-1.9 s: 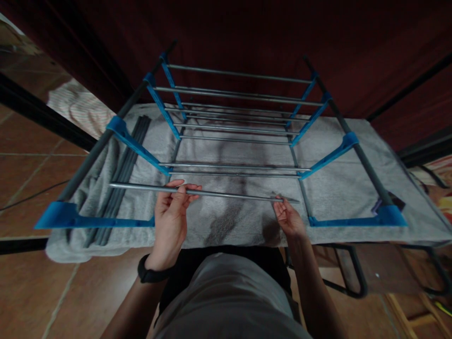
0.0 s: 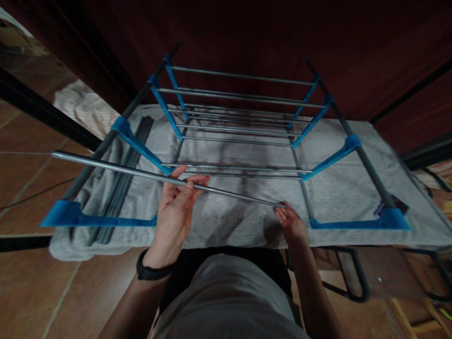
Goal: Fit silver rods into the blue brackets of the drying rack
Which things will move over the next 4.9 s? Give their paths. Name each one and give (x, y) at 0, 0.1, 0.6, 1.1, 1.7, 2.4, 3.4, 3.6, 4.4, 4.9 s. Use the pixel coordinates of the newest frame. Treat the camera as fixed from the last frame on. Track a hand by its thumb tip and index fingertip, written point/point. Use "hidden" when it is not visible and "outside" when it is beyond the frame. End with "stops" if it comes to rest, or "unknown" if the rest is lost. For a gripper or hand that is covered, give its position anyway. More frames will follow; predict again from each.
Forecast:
silver metal rod: (184, 183) (182, 184) (173, 177) (172, 178) (171, 179) (171, 184) (189, 202) (193, 204) (216, 204) (229, 203)
left hand: (194, 181)/(187, 169) (194, 181)/(187, 170) (188, 179)/(192, 171) (195, 183)/(191, 171) (197, 184)/(195, 175) (208, 190)/(204, 182) (225, 205)/(226, 200) (227, 207)/(228, 201) (233, 206)/(231, 207) (229, 205)/(228, 208)

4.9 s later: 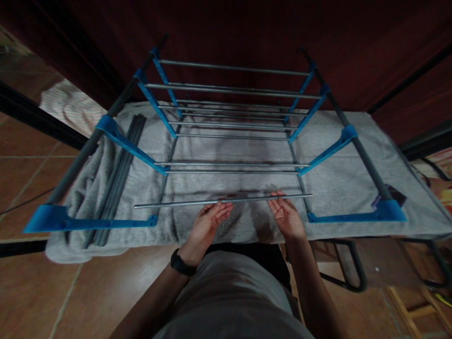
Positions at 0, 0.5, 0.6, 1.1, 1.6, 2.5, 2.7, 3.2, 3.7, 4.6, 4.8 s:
silver metal rod: (225, 201) (228, 199) (231, 197) (234, 202) (242, 201) (246, 202) (249, 201) (252, 200) (249, 199) stops
left hand: (224, 203)/(223, 206) (226, 205)/(226, 205) (229, 207)/(229, 207) (223, 212)/(234, 202) (216, 212)/(226, 202) (217, 212)/(226, 204) (214, 211)/(222, 204) (203, 208)/(207, 202) (189, 203)/(192, 197) (189, 206)/(187, 205) (187, 203)/(184, 205)

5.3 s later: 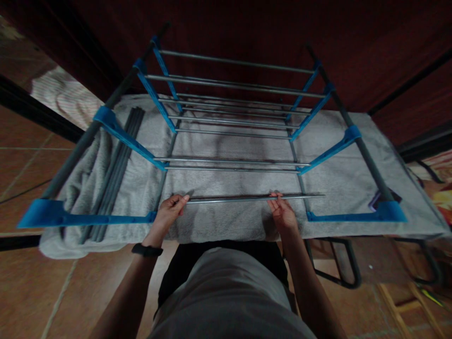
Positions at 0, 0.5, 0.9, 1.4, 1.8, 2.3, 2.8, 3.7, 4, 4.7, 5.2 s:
left hand: (189, 197)/(182, 210) (192, 206)/(189, 203) (192, 201)/(188, 203) (192, 200)/(187, 207) (193, 205)/(189, 204) (193, 203)/(189, 208) (193, 203)/(188, 209) (194, 205)/(190, 208) (194, 205)/(191, 209) (193, 207)/(189, 205) (189, 218)/(187, 216)
right hand: (278, 196)/(279, 197) (278, 196)/(279, 197) (278, 196)/(279, 196) (277, 196)/(278, 196) (278, 196)/(278, 196) (278, 196)/(278, 195) (277, 196)/(278, 195) (278, 196)/(279, 195) (278, 196)/(278, 195) (277, 196)/(279, 194) (268, 193)/(270, 191)

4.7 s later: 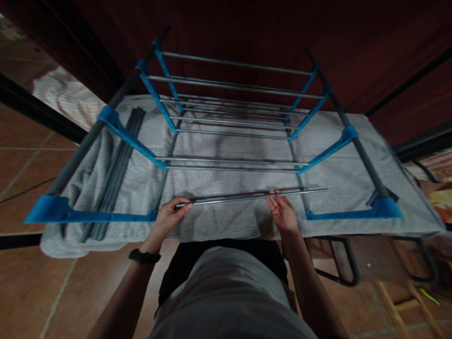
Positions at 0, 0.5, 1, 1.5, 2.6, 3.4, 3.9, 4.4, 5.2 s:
silver metal rod: (251, 196) (248, 197) (242, 195) (250, 188) (333, 133) (303, 91) (171, 172) (204, 190) (225, 190)
left hand: (193, 206)/(190, 204) (190, 216)/(188, 215) (178, 216)/(180, 213) (175, 212)/(177, 209) (228, 210)/(236, 206) (219, 200)/(221, 197) (205, 191)/(196, 171) (191, 190)/(187, 187) (189, 191)/(185, 193)
right hand: (277, 195)/(278, 193) (267, 192)/(269, 190) (270, 189)/(271, 187) (271, 180)/(273, 177) (246, 193)/(247, 185) (265, 189)/(264, 178) (263, 201)/(255, 193) (275, 200)/(271, 193) (299, 193)/(310, 188)

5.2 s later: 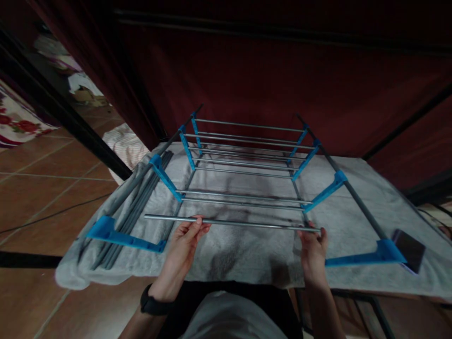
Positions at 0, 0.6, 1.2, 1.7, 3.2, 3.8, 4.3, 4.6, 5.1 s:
silver metal rod: (233, 223) (228, 217) (233, 216) (235, 216) (247, 202) (249, 210) (244, 222) stops
left hand: (203, 221)/(199, 223) (200, 220)/(198, 218) (191, 221)/(192, 218) (186, 224)/(187, 220) (190, 221)/(191, 217) (182, 220)/(184, 219) (186, 220)/(179, 217) (188, 220)/(182, 214) (187, 223)/(188, 217)
right hand: (306, 231)/(318, 227) (306, 217)/(307, 219) (310, 212)/(311, 220) (310, 209)/(311, 218) (321, 183)/(323, 187) (314, 201)/(318, 205) (305, 225)/(306, 226) stops

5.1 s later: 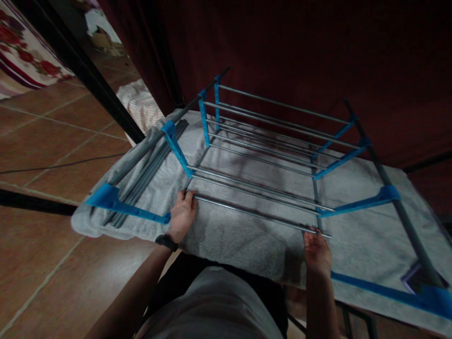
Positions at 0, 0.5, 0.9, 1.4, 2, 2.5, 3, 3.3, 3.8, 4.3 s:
silver metal rod: (253, 214) (254, 213) (256, 214) (257, 216) (256, 215) (256, 216) (255, 215) (254, 212) (243, 206) (243, 207)
left hand: (194, 200)/(196, 194) (195, 201)/(197, 197) (193, 202)/(198, 198) (193, 202)/(197, 196) (194, 202)/(197, 195) (194, 202)/(198, 197) (195, 201)/(196, 195) (193, 198)/(195, 194) (191, 194)/(182, 190) (192, 197)/(187, 192)

